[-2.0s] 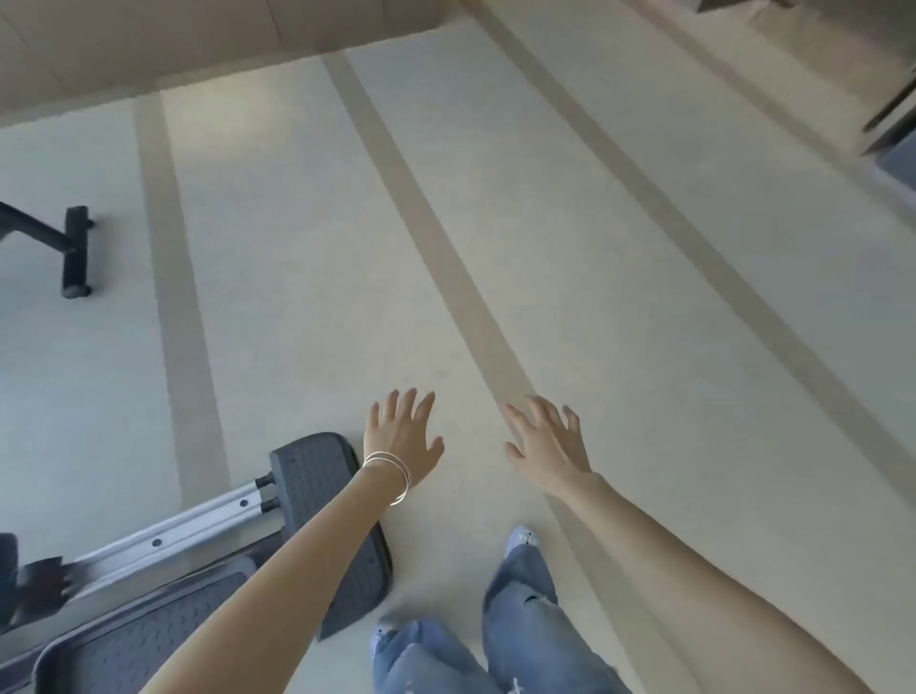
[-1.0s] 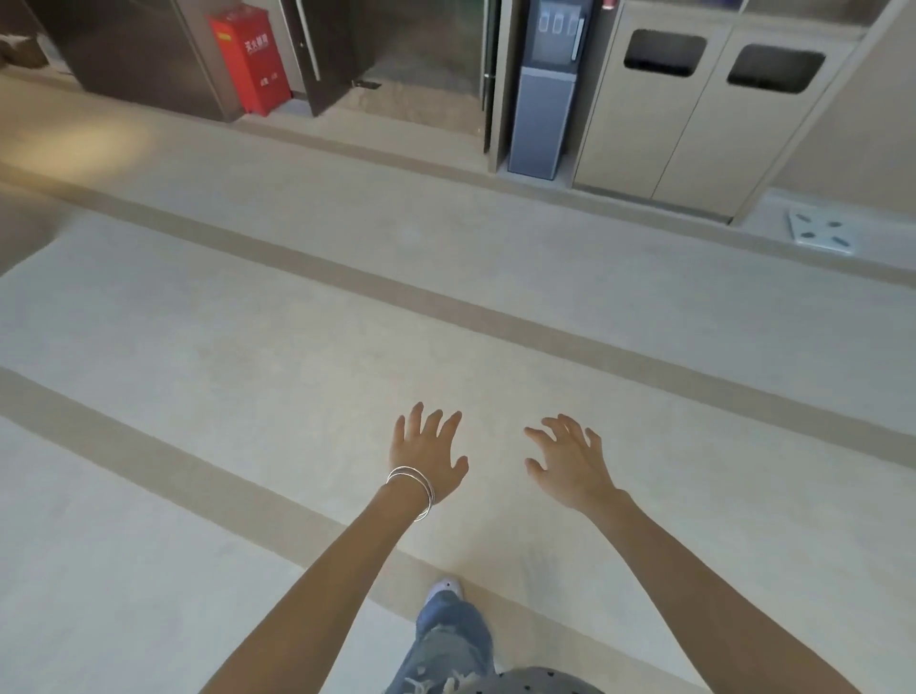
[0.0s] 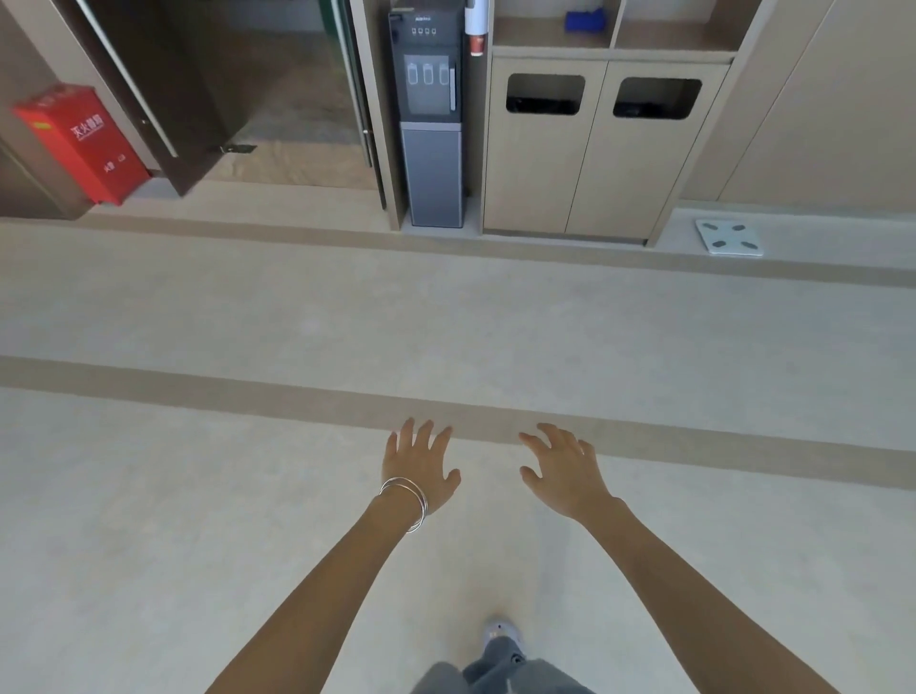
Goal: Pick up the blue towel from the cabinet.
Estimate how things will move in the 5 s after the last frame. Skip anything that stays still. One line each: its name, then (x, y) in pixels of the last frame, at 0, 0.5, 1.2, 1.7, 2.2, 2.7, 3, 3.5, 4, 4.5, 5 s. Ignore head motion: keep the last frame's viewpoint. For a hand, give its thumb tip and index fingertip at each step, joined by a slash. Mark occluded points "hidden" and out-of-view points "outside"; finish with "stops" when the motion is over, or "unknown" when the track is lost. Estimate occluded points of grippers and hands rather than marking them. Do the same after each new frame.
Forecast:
left hand: (456, 463)/(446, 418) (458, 323)/(456, 293) (483, 216)/(485, 196) (528, 155)/(526, 139) (532, 121)/(532, 108) (541, 96)/(542, 84) (554, 73)/(553, 60) (556, 49)/(553, 36) (555, 38)/(555, 26) (562, 36)/(560, 25) (554, 33)/(551, 23)
right hand: (522, 462)/(522, 428) (516, 327)/(518, 305) (520, 219)/(524, 206) (555, 158)/(557, 148) (559, 122)/(561, 115) (563, 94)/(564, 87) (574, 72)/(573, 65) (575, 50)/(572, 44) (571, 35)/(569, 27) (577, 31)/(576, 21) (581, 22)/(578, 19)

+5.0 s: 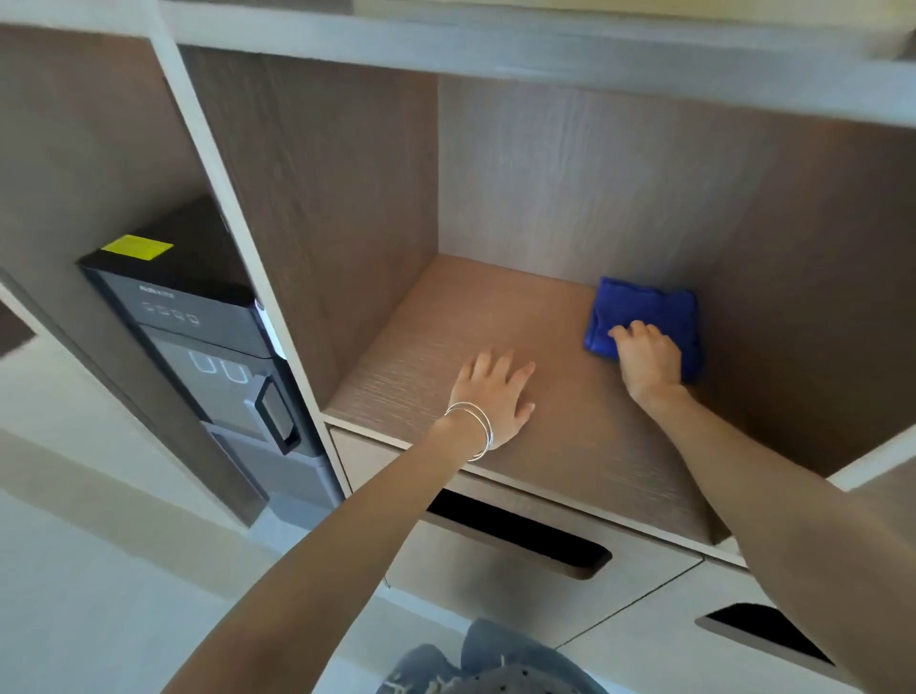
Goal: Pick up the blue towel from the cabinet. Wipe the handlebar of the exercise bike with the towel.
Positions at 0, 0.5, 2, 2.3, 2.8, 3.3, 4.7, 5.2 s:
blue towel: (644, 321) (599, 382) (550, 415) (559, 438) (562, 435) (562, 432) outside hidden
left hand: (529, 398)/(529, 355) (523, 445)/(524, 396) (478, 492)/(480, 432) (468, 507)/(465, 446) (468, 516)/(471, 455) (525, 534)/(517, 468) outside unknown
right hand: (629, 347)/(622, 332) (593, 429)/(572, 407) (511, 439)/(516, 391) (524, 483)/(517, 424) (555, 528)/(535, 472) (580, 492)/(569, 461) outside unknown

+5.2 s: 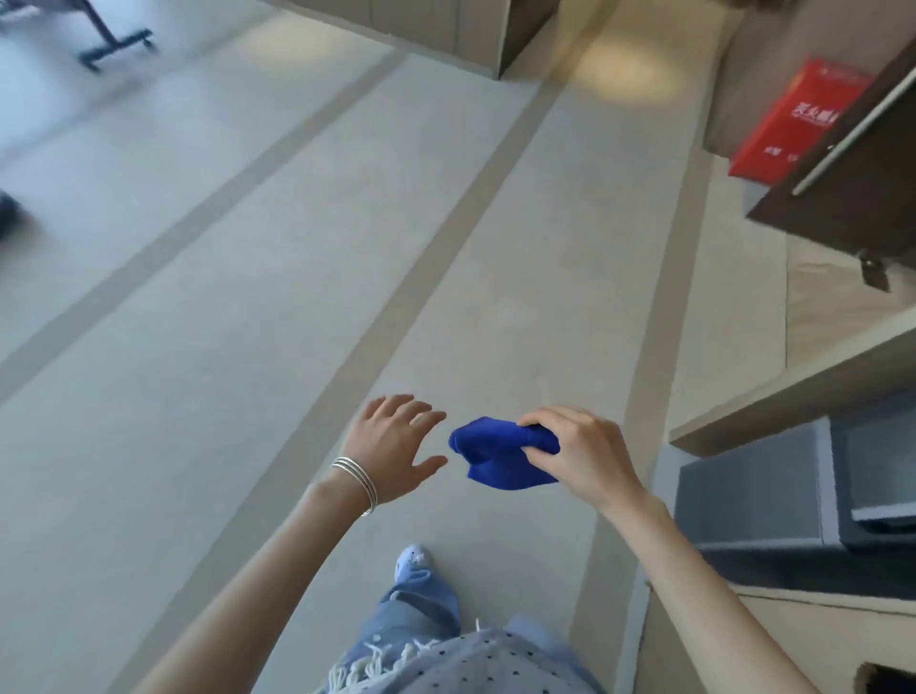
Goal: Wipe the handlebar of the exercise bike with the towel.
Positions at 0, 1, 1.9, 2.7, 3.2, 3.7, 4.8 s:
blue towel: (504, 452) (265, 235) (122, 101) (115, 13) outside outside outside
left hand: (448, 451)/(446, 403) (170, 284)/(141, 257) (69, 135)/(51, 119) (77, 52)/(60, 41) (65, 26)/(55, 17) outside outside
right hand: (541, 445)/(525, 430) (290, 225)/(273, 220) (147, 96)/(133, 91) (130, 8)/(119, 5) outside outside outside

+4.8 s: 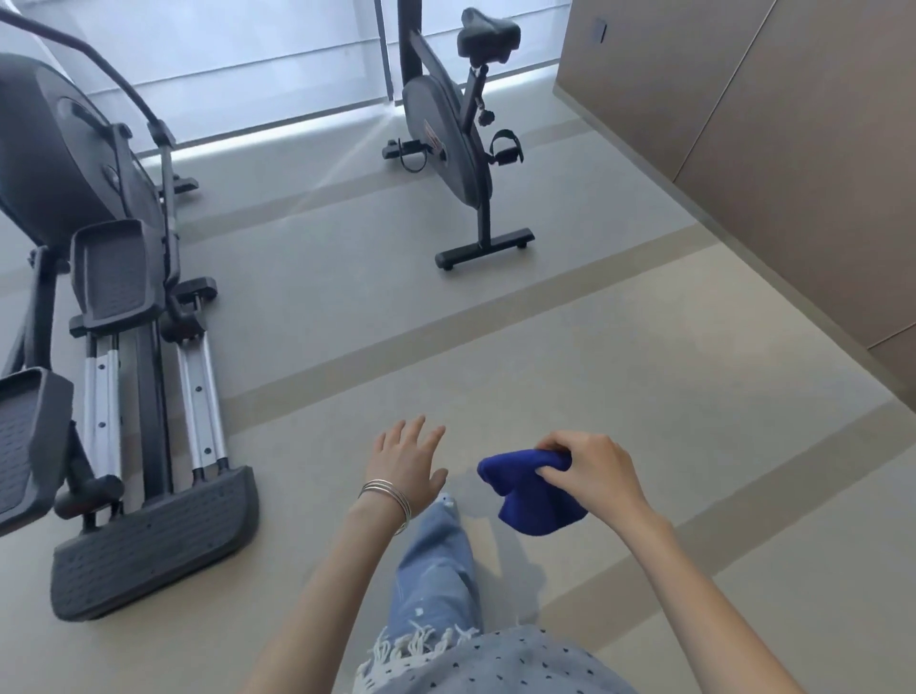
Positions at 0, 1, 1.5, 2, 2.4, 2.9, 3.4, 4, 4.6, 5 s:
blue towel: (531, 489) (486, 206) (482, 144) (417, 67) (402, 57) outside outside outside outside outside
left hand: (446, 465)/(440, 419) (433, 222)/(430, 200) (422, 153)/(416, 138) (382, 75)/(383, 58) (369, 63)/(369, 47) outside outside outside outside outside
right hand: (547, 469)/(536, 458) (502, 199)/(493, 194) (492, 131)/(484, 131) (431, 62)/(425, 57) (412, 46)/(407, 43) outside outside outside outside outside

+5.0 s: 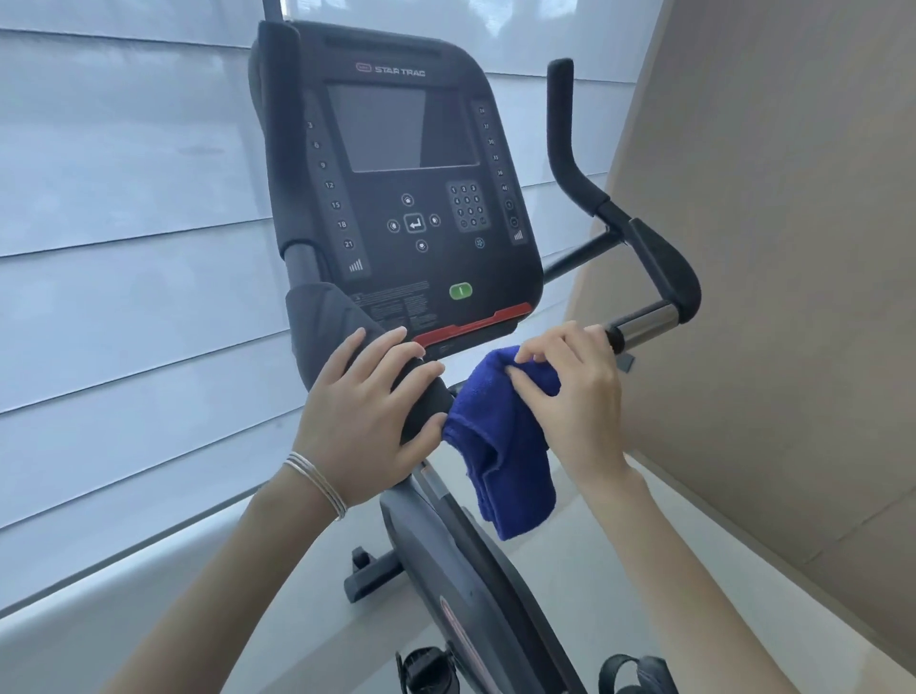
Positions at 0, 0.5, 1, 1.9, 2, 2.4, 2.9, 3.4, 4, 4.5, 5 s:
blue towel: (502, 434) (501, 424) (517, 412) (543, 422) (555, 405) (544, 415) (522, 419) (507, 418) (496, 392) (494, 390) (471, 391)
left hand: (437, 409)/(429, 375) (439, 408)/(429, 375) (445, 404)/(431, 379) (445, 404)/(428, 381) (446, 403)/(429, 382) (427, 415)/(438, 384) (373, 400)/(426, 374) (336, 364)/(407, 355) (312, 315)/(311, 295) (298, 326)/(301, 284) (311, 349)/(356, 317)
right hand: (520, 362)/(527, 358) (486, 403)/(499, 357) (503, 388)/(522, 348) (527, 395)/(530, 349) (544, 386)/(545, 344) (535, 397)/(529, 351) (524, 389)/(507, 353) (507, 391)/(496, 361) (497, 380)/(484, 361) (497, 377)/(483, 363) (474, 381)/(463, 372)

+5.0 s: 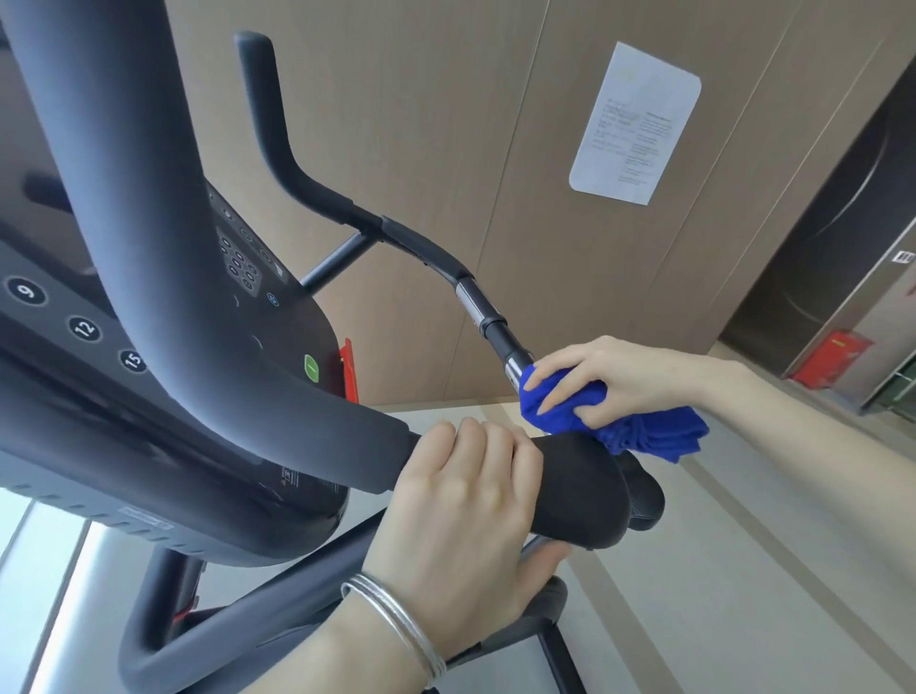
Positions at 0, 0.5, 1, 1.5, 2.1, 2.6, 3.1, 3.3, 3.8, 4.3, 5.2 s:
blue towel: (601, 415) (593, 404) (594, 407) (592, 405) (624, 462) (623, 443) (599, 433) (581, 406) (587, 410) (568, 377) (530, 341)
left hand: (547, 523)/(483, 460) (549, 521)/(483, 470) (550, 505)/(482, 462) (551, 510)/(485, 458) (555, 521)/(483, 461) (604, 538)/(516, 455) (634, 465)/(549, 443) (626, 460)/(554, 441) (601, 480)/(565, 474) (594, 440)/(522, 428) (550, 407)/(511, 391)
right hand: (582, 409)/(541, 416) (565, 406)/(531, 416) (563, 409)/(531, 419) (556, 392)/(522, 402) (593, 413)/(582, 388) (599, 408)/(572, 396) (580, 407)/(563, 386) (570, 386)/(553, 363) (572, 399)/(556, 384) (556, 359)/(536, 347) (515, 317)/(502, 303)

